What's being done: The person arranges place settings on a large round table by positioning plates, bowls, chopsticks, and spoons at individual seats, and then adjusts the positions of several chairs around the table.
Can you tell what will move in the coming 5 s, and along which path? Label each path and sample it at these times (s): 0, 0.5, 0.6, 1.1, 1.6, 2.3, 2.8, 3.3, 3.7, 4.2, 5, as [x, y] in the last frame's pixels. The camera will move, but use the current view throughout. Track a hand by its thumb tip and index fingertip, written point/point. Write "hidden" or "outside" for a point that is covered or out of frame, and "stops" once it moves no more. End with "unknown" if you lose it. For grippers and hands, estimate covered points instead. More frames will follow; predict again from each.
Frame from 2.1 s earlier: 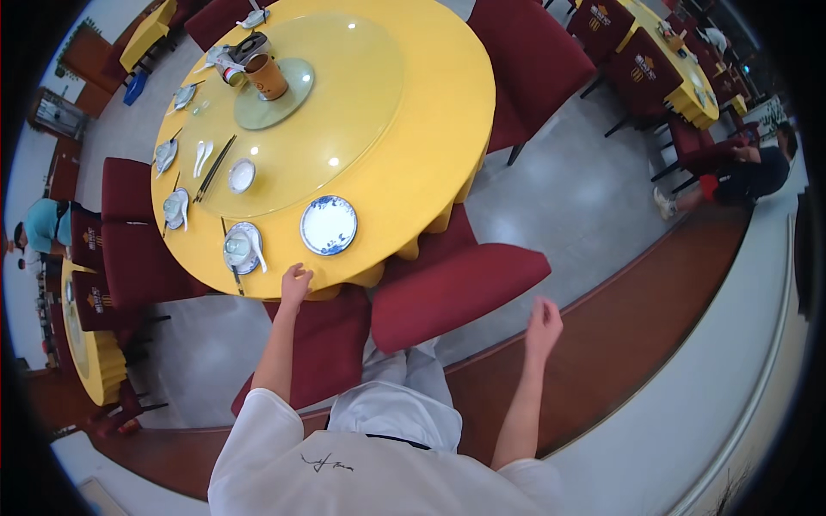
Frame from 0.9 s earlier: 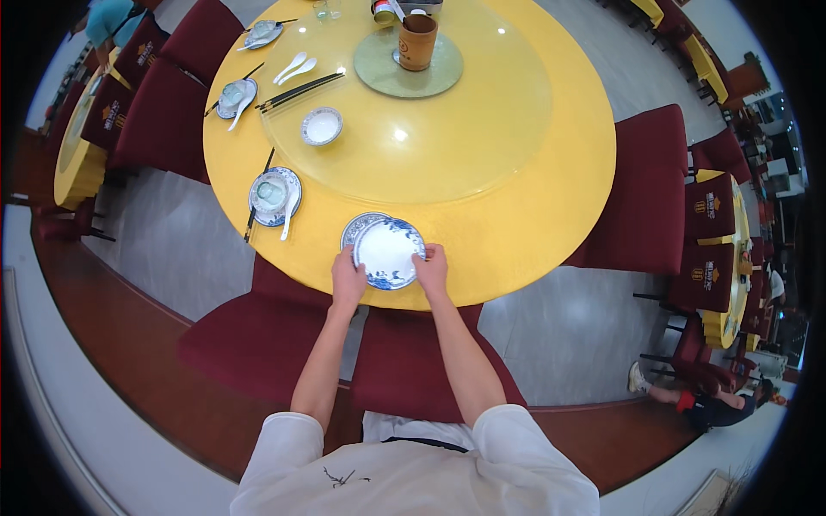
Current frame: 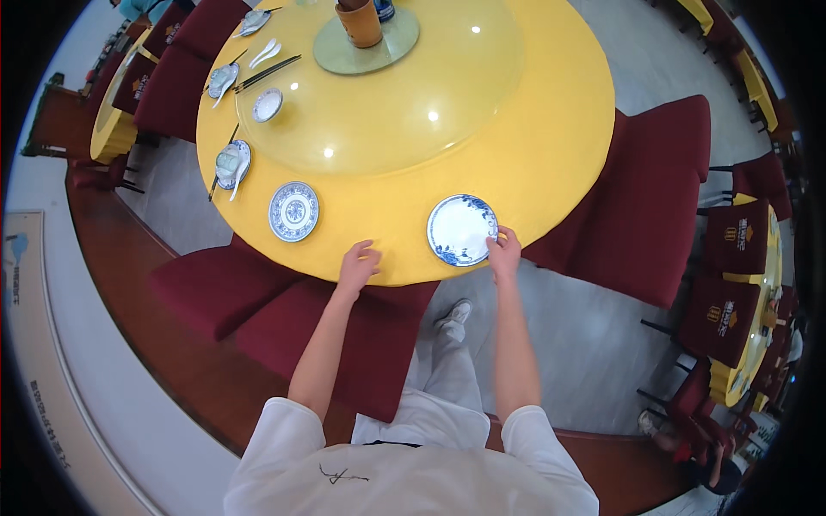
white plate with blue flowers: [462, 230] [517, 184] [526, 181] [544, 173] [537, 170] stops
blue ring-patterned plate: [293, 212] [296, 213] [294, 211] [351, 221] [360, 222] stops
left hand: [378, 256]/[370, 243] [308, 226]/[317, 231] [310, 230]/[318, 232] [366, 252]/[369, 250] [352, 257]/[356, 269] [306, 217]/[308, 221] [313, 184]/[307, 186] [323, 188]/[317, 193] [282, 208]/[282, 211] [296, 193]/[289, 193] [309, 165]/[299, 156]
right hand: [486, 239]/[493, 228] [542, 194]/[548, 184] [548, 191]/[556, 182] [564, 179]/[569, 171] [503, 168]/[511, 142] [448, 176]/[441, 145] [465, 164]/[464, 135] [444, 197]/[435, 163] [464, 178]/[461, 147] [437, 186]/[439, 151] [463, 160]/[465, 130]

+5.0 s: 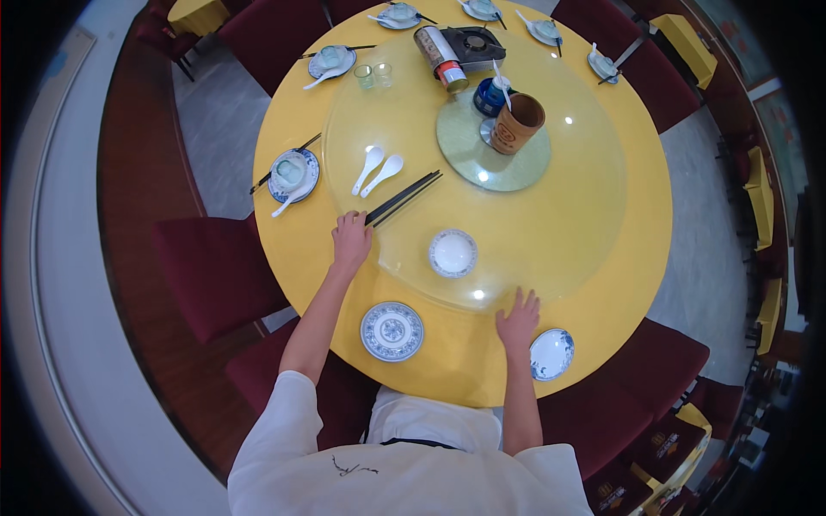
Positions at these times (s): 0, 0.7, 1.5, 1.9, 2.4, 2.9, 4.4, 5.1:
pair of black chopsticks: [400, 196] [420, 224] [431, 304] [409, 317] [385, 326] [383, 320] [381, 330] [381, 317]
small green-tinted glass: [365, 77] [365, 77] [365, 77] [365, 77] [365, 77] [365, 77] [327, 128] [407, 327]
left hand: [368, 230]/[363, 214] [394, 255]/[390, 246] [412, 338]/[416, 335] [400, 351]/[402, 344] [381, 355]/[379, 344] [376, 349]/[372, 336] [385, 348]/[377, 340] [384, 335]/[368, 315]
right hand: [502, 314]/[520, 289] [497, 316]/[518, 291] [438, 295]/[432, 292] [408, 317]/[406, 317] [393, 318]/[396, 318] [416, 291]/[418, 287] [360, 147]/[372, 123] [414, 341]/[423, 320]

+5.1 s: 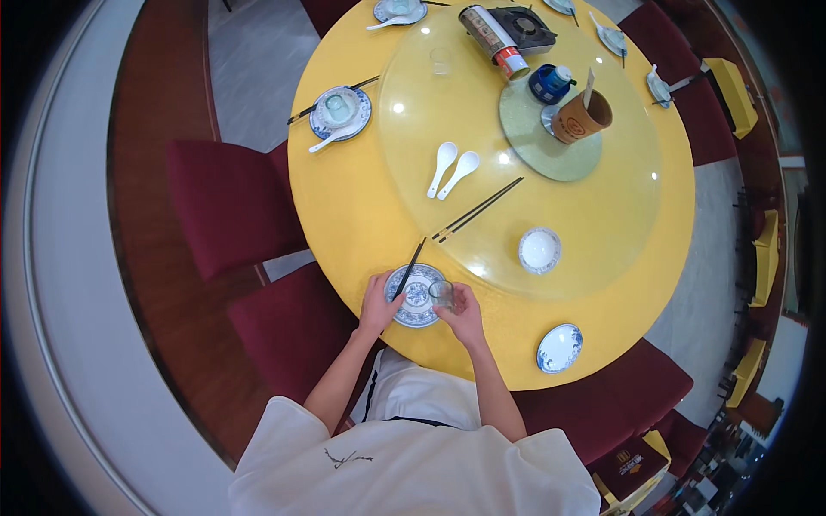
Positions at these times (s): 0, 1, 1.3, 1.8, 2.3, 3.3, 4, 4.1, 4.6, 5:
small white bowl with blue rim: [539, 250] [539, 250] [539, 250] [537, 247] [538, 248] [426, 303] [420, 295] stops
small green-tinted glass: [441, 294] [481, 259] [483, 256] [486, 255] [486, 255] [486, 255] [486, 255] [486, 255] [488, 256] [454, 296]
left hand: [402, 297]/[389, 273] [477, 261]/[476, 245] [481, 258]/[478, 244] [455, 271]/[452, 260] [455, 286]/[455, 276] [395, 300]/[390, 289] stops
right hand: [436, 309]/[449, 288] [471, 267]/[487, 245] [475, 265]/[492, 241] [520, 269]/[540, 223] [524, 271]/[544, 228] [446, 303]/[444, 287] [438, 297]/[440, 281] [438, 297]/[442, 280] [475, 257]/[499, 241] [443, 304]/[463, 282]

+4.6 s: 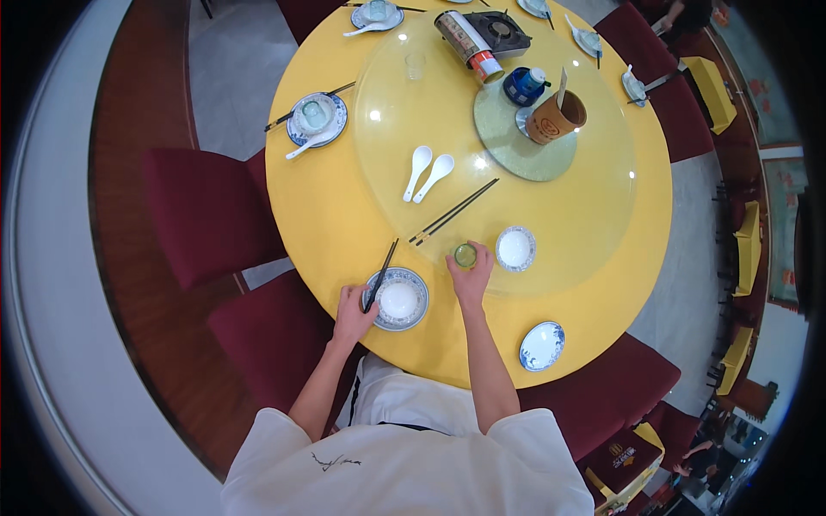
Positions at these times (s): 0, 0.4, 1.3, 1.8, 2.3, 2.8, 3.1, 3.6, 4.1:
small green-tinted glass: [465, 257] [432, 297] [397, 301] stops
white ceramic soup spoon: [418, 169] [418, 169] [418, 169] [418, 169] [417, 165] [423, 257] [432, 301] [433, 299] [420, 301]
left hand: [374, 305]/[366, 290] [375, 304]/[366, 289] [393, 307]/[389, 301] [385, 299]/[383, 295] [412, 184]/[401, 181] [417, 274]/[421, 270] [409, 306]/[412, 300] [372, 288]/[363, 279] [367, 289]/[362, 283]
right hand: [452, 258]/[474, 242] [422, 306]/[440, 284] [393, 312]/[403, 289] [399, 319]/[407, 289] [433, 310]/[436, 300] [436, 296]/[419, 298] [442, 325]/[433, 324] [440, 318]/[439, 317] [424, 318]/[424, 319]

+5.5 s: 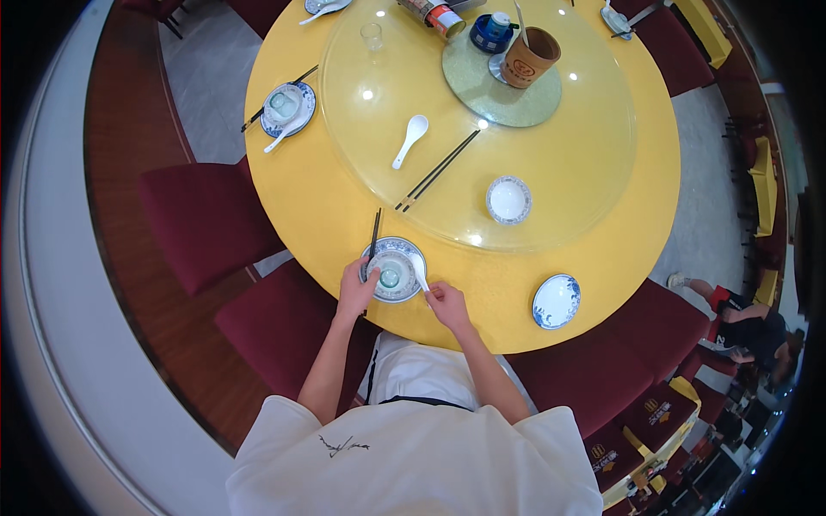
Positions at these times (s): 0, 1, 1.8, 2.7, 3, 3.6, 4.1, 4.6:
white plate with blue flowers: [556, 302] [556, 302] [555, 283] [569, 285] [568, 287] [568, 287] [574, 290] [574, 290]
small white bowl with blue rim: [508, 200] [508, 200] [508, 200] [508, 200] [507, 203] [512, 215] [546, 270] [570, 293]
white ceramic soup spoon: [419, 271] [428, 288] stops
left hand: [375, 271]/[365, 261] [417, 270]/[417, 270] [462, 296]/[458, 294] [469, 215]/[456, 202] [486, 204]/[474, 195] [483, 217]/[479, 210] [517, 266]/[515, 258] [555, 288]/[552, 282]
right hand: [425, 293]/[429, 290] [562, 319]/[580, 317] [564, 301]/[569, 295] [546, 267]/[578, 254] [536, 290]/[565, 271] [538, 293]/[552, 281] [554, 279]/[558, 267] [572, 301]/[576, 294]

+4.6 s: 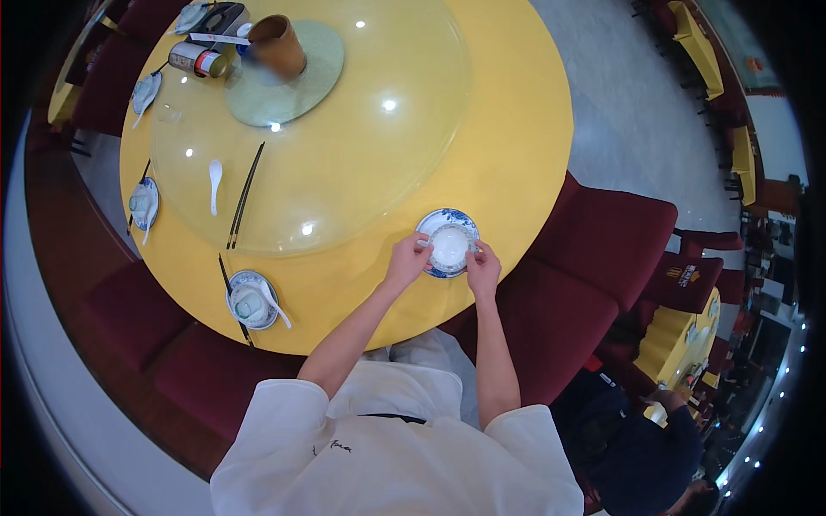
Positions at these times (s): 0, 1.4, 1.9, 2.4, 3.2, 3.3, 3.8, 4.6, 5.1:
pair of black chopsticks: [244, 196] [281, 198] [402, 252] [429, 261] [425, 256] stops
small clear glass: [172, 115] [172, 115] [172, 115] [172, 115] [172, 115] [172, 115] [172, 115] [213, 150] [425, 271]
left hand: [432, 248]/[429, 241] [286, 218]/[282, 213] [409, 265]/[405, 254] [410, 239]/[406, 237] [277, 250]/[272, 247] [255, 239]/[248, 235] [187, 134]/[167, 126] [220, 158]/[210, 141] [410, 282]/[405, 256]
right hand: [468, 252]/[474, 242] [369, 270]/[370, 260] [423, 299]/[423, 290] [458, 291]/[456, 287] [494, 274]/[498, 269] [485, 268]/[488, 264] [385, 300]/[385, 299] [347, 273]/[348, 267] [435, 282]/[439, 261]

